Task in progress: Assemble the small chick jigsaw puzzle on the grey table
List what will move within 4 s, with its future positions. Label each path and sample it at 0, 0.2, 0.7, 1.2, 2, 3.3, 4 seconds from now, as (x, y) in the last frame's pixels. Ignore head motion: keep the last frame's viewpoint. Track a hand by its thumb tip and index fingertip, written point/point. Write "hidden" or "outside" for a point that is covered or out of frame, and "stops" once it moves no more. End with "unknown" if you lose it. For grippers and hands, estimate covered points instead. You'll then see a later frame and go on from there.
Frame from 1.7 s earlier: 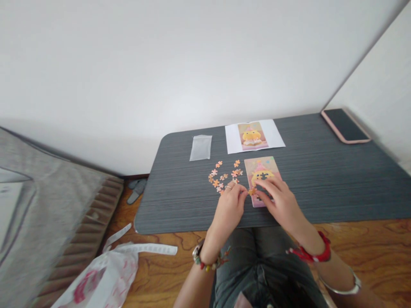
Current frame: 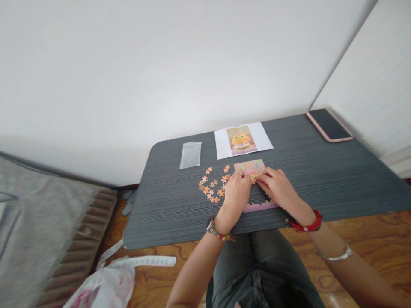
orange puzzle piece: (221, 192) (221, 192) (221, 192) (221, 192) (221, 192) (231, 199) (242, 203)
left hand: (250, 181)/(249, 183) (250, 182)/(249, 183) (251, 180)/(249, 183) (251, 183)/(252, 183) (210, 202)/(211, 194) (228, 202)/(228, 199) (239, 206)/(239, 204)
right hand: (257, 181)/(256, 182) (257, 181)/(256, 182) (259, 180)/(259, 181) (261, 183)/(257, 182) (273, 190)/(269, 185) (250, 207)/(244, 201) (247, 206)/(242, 201)

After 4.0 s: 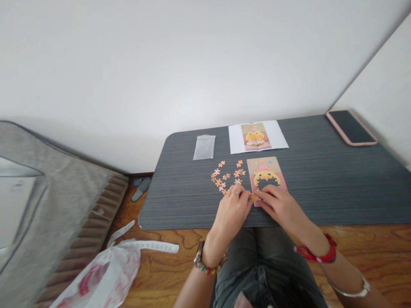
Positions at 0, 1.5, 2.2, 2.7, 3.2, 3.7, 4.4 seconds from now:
orange puzzle piece: (254, 198) (258, 181) stops
left hand: (250, 200)/(250, 198) (256, 188)/(258, 186) (234, 191)/(238, 185) (219, 198)/(222, 191) (215, 197)/(218, 192) (214, 186)/(219, 180) (218, 189)/(221, 182)
right hand: (259, 201)/(253, 196) (265, 186)/(261, 184) (272, 190)/(262, 185) (252, 199)/(247, 200) (230, 194)/(231, 196) (234, 192)/(236, 193) (244, 162)/(242, 164)

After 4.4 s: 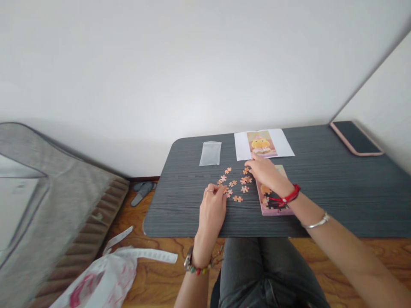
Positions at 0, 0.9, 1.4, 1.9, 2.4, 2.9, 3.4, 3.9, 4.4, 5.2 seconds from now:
orange puzzle piece: (246, 169) (276, 190) stops
deep orange puzzle piece: (225, 189) (225, 189) (225, 189) (225, 189) (225, 189) (225, 189) (223, 193) (222, 193) (261, 197) (282, 187)
left hand: (224, 196)/(228, 189) (264, 199)/(265, 197) (266, 198)/(269, 194) (268, 196)/(269, 193) (266, 198)/(271, 190) (217, 200)/(220, 193) (218, 192)/(222, 192) (219, 195)/(220, 194) (256, 197)/(255, 195) (276, 186)/(274, 185)
right hand: (250, 169)/(248, 170) (282, 191)/(283, 192) (277, 189)/(279, 191) (279, 192)/(276, 193) (283, 199)/(276, 193) (243, 203)/(239, 202) (243, 203)/(240, 202) (240, 201)/(238, 200) (264, 198)/(260, 195) (286, 188)/(282, 189)

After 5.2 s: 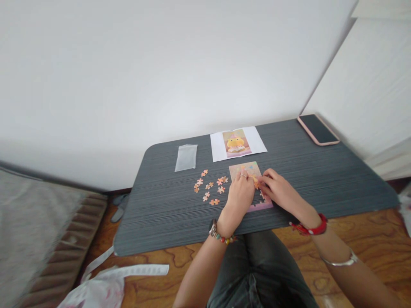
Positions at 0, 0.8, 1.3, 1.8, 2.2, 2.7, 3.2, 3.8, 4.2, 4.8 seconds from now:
orange-pink puzzle piece: (215, 202) (215, 202) (215, 202) (215, 202) (215, 202) (215, 208) (215, 208) (216, 207) (216, 208) (233, 204)
left hand: (251, 183)/(250, 183) (250, 186)/(252, 186) (249, 190)/(252, 187) (238, 199)/(241, 184) (199, 212)/(201, 204) (211, 214)/(214, 206) (210, 212)/(212, 208) (209, 212)/(210, 210) (209, 211)/(211, 212) (226, 205)/(228, 206)
right hand: (260, 184)/(258, 186) (260, 188)/(256, 187) (265, 191)/(255, 186) (264, 195)/(255, 190) (226, 208)/(222, 203) (218, 210)/(220, 211) (218, 209)/(217, 211) (220, 205)/(218, 205) (222, 205)/(222, 207) (240, 201)/(240, 203)

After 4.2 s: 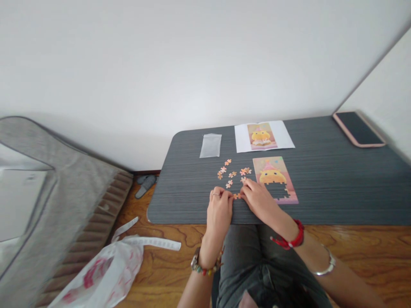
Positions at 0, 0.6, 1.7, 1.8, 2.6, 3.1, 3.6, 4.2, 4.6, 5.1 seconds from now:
orange-pink puzzle piece: (237, 196) (255, 194) (281, 184) (281, 184) (284, 185) (284, 185) (284, 185) (280, 184) stops
left hand: (230, 197)/(232, 199) (248, 194)/(250, 195) (272, 183)/(275, 185) (273, 183)/(275, 185) (275, 190)/(277, 189) (276, 189)/(278, 188) (275, 190)/(277, 188) (237, 203)/(241, 199) (223, 197)/(225, 192) (216, 180)/(217, 174)
right hand: (242, 194)/(242, 196) (262, 192)/(261, 194) (286, 184)/(285, 186) (286, 184)/(284, 187) (288, 189)/(283, 188) (288, 189)/(281, 186) (290, 192)/(281, 186) (276, 214)/(267, 208) (244, 191)/(241, 190) (231, 187)/(230, 186)

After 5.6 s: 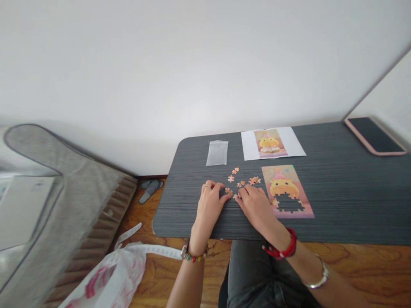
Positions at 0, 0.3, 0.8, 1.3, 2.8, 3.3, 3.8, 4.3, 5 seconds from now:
peach and yellow puzzle piece: (236, 170) (236, 170) (236, 170) (248, 184) (277, 204) (280, 197) stops
left hand: (226, 194)/(225, 189) (228, 192)/(230, 185) (233, 174)/(232, 172) (241, 181)/(240, 181) (274, 206)/(273, 204) (276, 200)/(276, 200) (273, 198)/(274, 199) (274, 200)/(277, 199) (276, 204)/(278, 198)
right hand: (238, 197)/(239, 197) (254, 189)/(251, 185) (249, 189)/(246, 189) (252, 187)/(248, 188) (283, 208)/(278, 204) (286, 199)/(281, 198) (283, 197)/(279, 197) stops

